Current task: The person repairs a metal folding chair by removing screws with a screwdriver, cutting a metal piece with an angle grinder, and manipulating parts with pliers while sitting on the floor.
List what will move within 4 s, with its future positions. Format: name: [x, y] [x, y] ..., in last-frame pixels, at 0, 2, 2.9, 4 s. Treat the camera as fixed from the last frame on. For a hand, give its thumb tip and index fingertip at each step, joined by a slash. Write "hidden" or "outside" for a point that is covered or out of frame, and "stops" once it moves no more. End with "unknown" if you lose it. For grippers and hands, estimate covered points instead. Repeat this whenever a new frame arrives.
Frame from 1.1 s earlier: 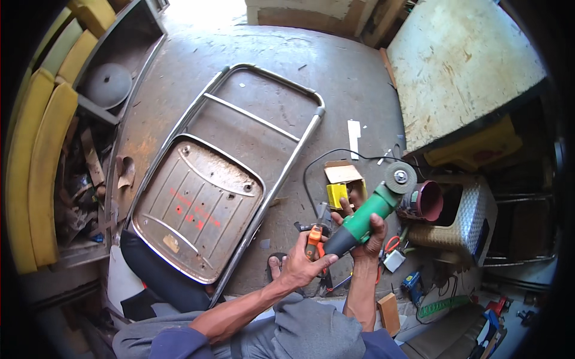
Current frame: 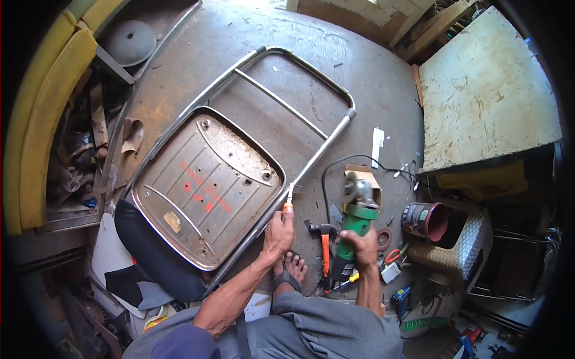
green angle grinder: [357, 224] [329, 212] stops
orange-handled pliers: [288, 206] [300, 198] stops
left hand: [290, 207]/[288, 217] [297, 199]/[298, 206] stops
right hand: [346, 230]/[355, 215] [320, 217]/[326, 205] stops

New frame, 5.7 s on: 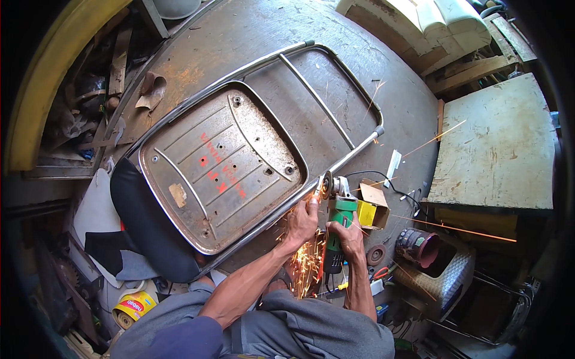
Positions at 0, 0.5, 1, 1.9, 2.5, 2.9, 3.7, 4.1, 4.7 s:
green angle grinder: [340, 219] [398, 201] [409, 185] [378, 196] [384, 194] [379, 195] [387, 220] [391, 233] [394, 235]
orange-handled pliers: [315, 197] [309, 195] [303, 203] [332, 207] [330, 203] [326, 205] [345, 249] [350, 261] [346, 254]
left hand: [313, 199]/[310, 208] [306, 197]/[308, 210] [296, 194]/[308, 213] [326, 195]/[337, 218] [318, 193]/[336, 218] [318, 192]/[330, 220] [348, 264]/[352, 239] [356, 274]/[359, 253] [348, 277]/[353, 252]
right hand: [330, 224]/[340, 213] [402, 198]/[391, 193] [410, 180]/[406, 181] [375, 213]/[396, 195] [375, 210]/[398, 193] [375, 211]/[397, 192] [398, 218]/[383, 207] [401, 233]/[384, 219] [407, 240]/[390, 217]

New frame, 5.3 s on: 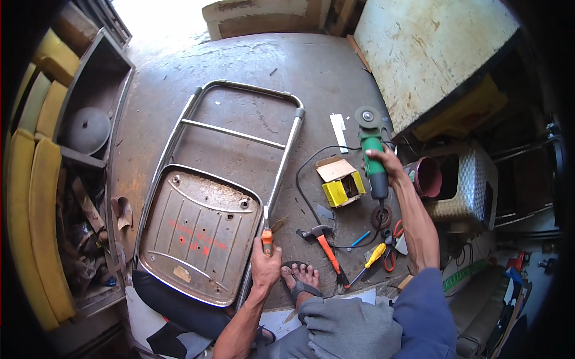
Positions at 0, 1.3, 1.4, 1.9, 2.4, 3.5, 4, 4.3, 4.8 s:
green angle grinder: [373, 154] [366, 130] stops
orange-handled pliers: [267, 234] [284, 241] [284, 241] [285, 248] [276, 250] [285, 253] stops
left hand: [279, 249]/[271, 239] [290, 252]/[279, 245] [289, 253]/[278, 246] [286, 266]/[279, 258] [281, 263]/[267, 251] [284, 254]/[279, 250] [281, 255]/[277, 249] [286, 250]/[284, 244] [280, 244]/[281, 243]
right hand: [367, 153]/[370, 146] [357, 182]/[354, 178] [356, 178]/[353, 179] [359, 175]/[361, 177] [358, 179]/[361, 177] [350, 184]/[357, 178] [354, 183]/[358, 182] [354, 183]/[355, 183] [299, 237]/[297, 232]

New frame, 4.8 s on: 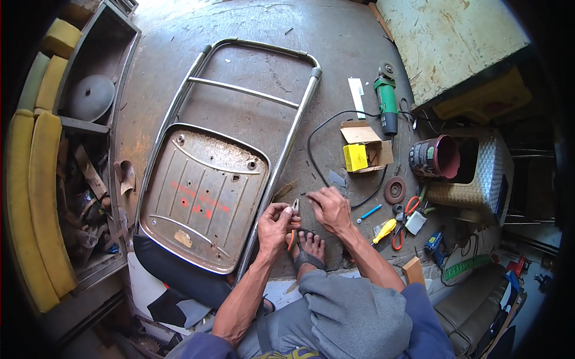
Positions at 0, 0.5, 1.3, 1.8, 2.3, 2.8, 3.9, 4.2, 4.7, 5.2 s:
yellow-handled screwdriver: [376, 240] [376, 240] [376, 240] [376, 240] [376, 240] [376, 240] [376, 240] [376, 240] [379, 242] [320, 223]
metal folding chair: [204, 196] [204, 196] [204, 196] [204, 196] [204, 196] [204, 196] [204, 197] [211, 193] [201, 199] [195, 204]
small metal washer: [304, 195] [300, 200] [292, 207] [291, 210] [290, 211] hidden hidden hidden hidden hidden
left hand: [289, 209]/[290, 208] [284, 209]/[287, 206] [281, 208]/[290, 207] [285, 209]/[292, 208] [281, 213]/[286, 213] [242, 237]/[243, 236] [218, 252]/[225, 246] [212, 252]/[220, 245] [214, 253]/[222, 248] [225, 253]/[224, 247]
right hand: [309, 204]/[308, 198] [302, 203]/[303, 199] [298, 214]/[298, 209] [297, 216]/[297, 210] [290, 217]/[291, 216] [262, 221]/[257, 215] [349, 244]/[353, 244] [381, 243]/[384, 243] [400, 236]/[396, 224] [353, 219]/[353, 208]

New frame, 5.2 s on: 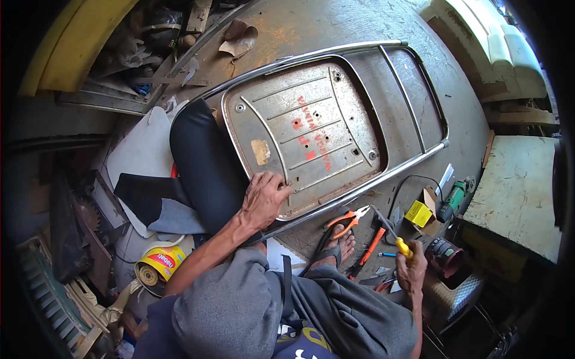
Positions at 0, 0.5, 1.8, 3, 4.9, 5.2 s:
yellow-handled screwdriver: [398, 241] [343, 224] [326, 224] [306, 231] [242, 203] [267, 205]
metal folding chair: [304, 135] [304, 134] [304, 134] [304, 136] [317, 136] [316, 135]
small metal screw: hidden [286, 188] [282, 180] [281, 198] stops
left hand: [284, 198]/[289, 192] [283, 189]/[284, 184] [275, 183]/[282, 183] [281, 222]/[278, 209] [297, 214]/[299, 216] [295, 211]/[301, 212]
right hand: [402, 253]/[407, 246] [350, 240]/[356, 229] [332, 240]/[337, 229] [328, 249]/[332, 232] [295, 237]/[284, 204] [298, 221]/[311, 202]

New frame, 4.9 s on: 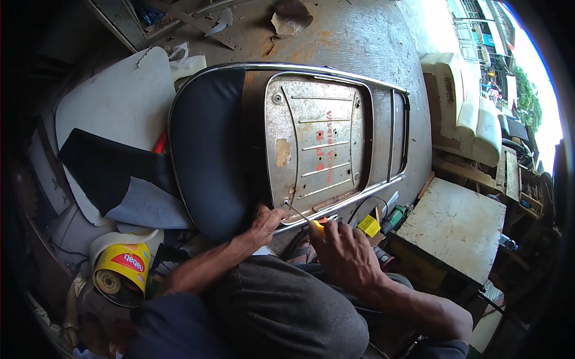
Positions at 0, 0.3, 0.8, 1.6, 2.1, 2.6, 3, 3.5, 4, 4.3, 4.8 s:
yellow-handled screwdriver: [312, 223] [313, 218] [314, 224] [312, 214] [320, 226] [322, 213] [322, 214] [316, 229] [290, 208] [268, 197] [256, 198]
left hand: [283, 215]/[282, 215] [281, 211]/[282, 211] [283, 215]/[281, 216] [281, 211]/[278, 215] [281, 211]/[281, 214] [285, 211]/[288, 209] [279, 214]/[282, 210] [271, 206]/[271, 208] [258, 175]/[265, 169] [253, 150]/[262, 145] [296, 61]/[290, 60]
right hand: [324, 248]/[321, 219] [319, 231]/[324, 214] [322, 240]/[317, 220] [323, 228]/[321, 215] [332, 236]/[332, 218] [333, 232]/[327, 213] [334, 235]/[323, 214] [322, 241]/[320, 226] [293, 214]/[296, 204] [275, 204]/[277, 197] [266, 204]/[269, 198]

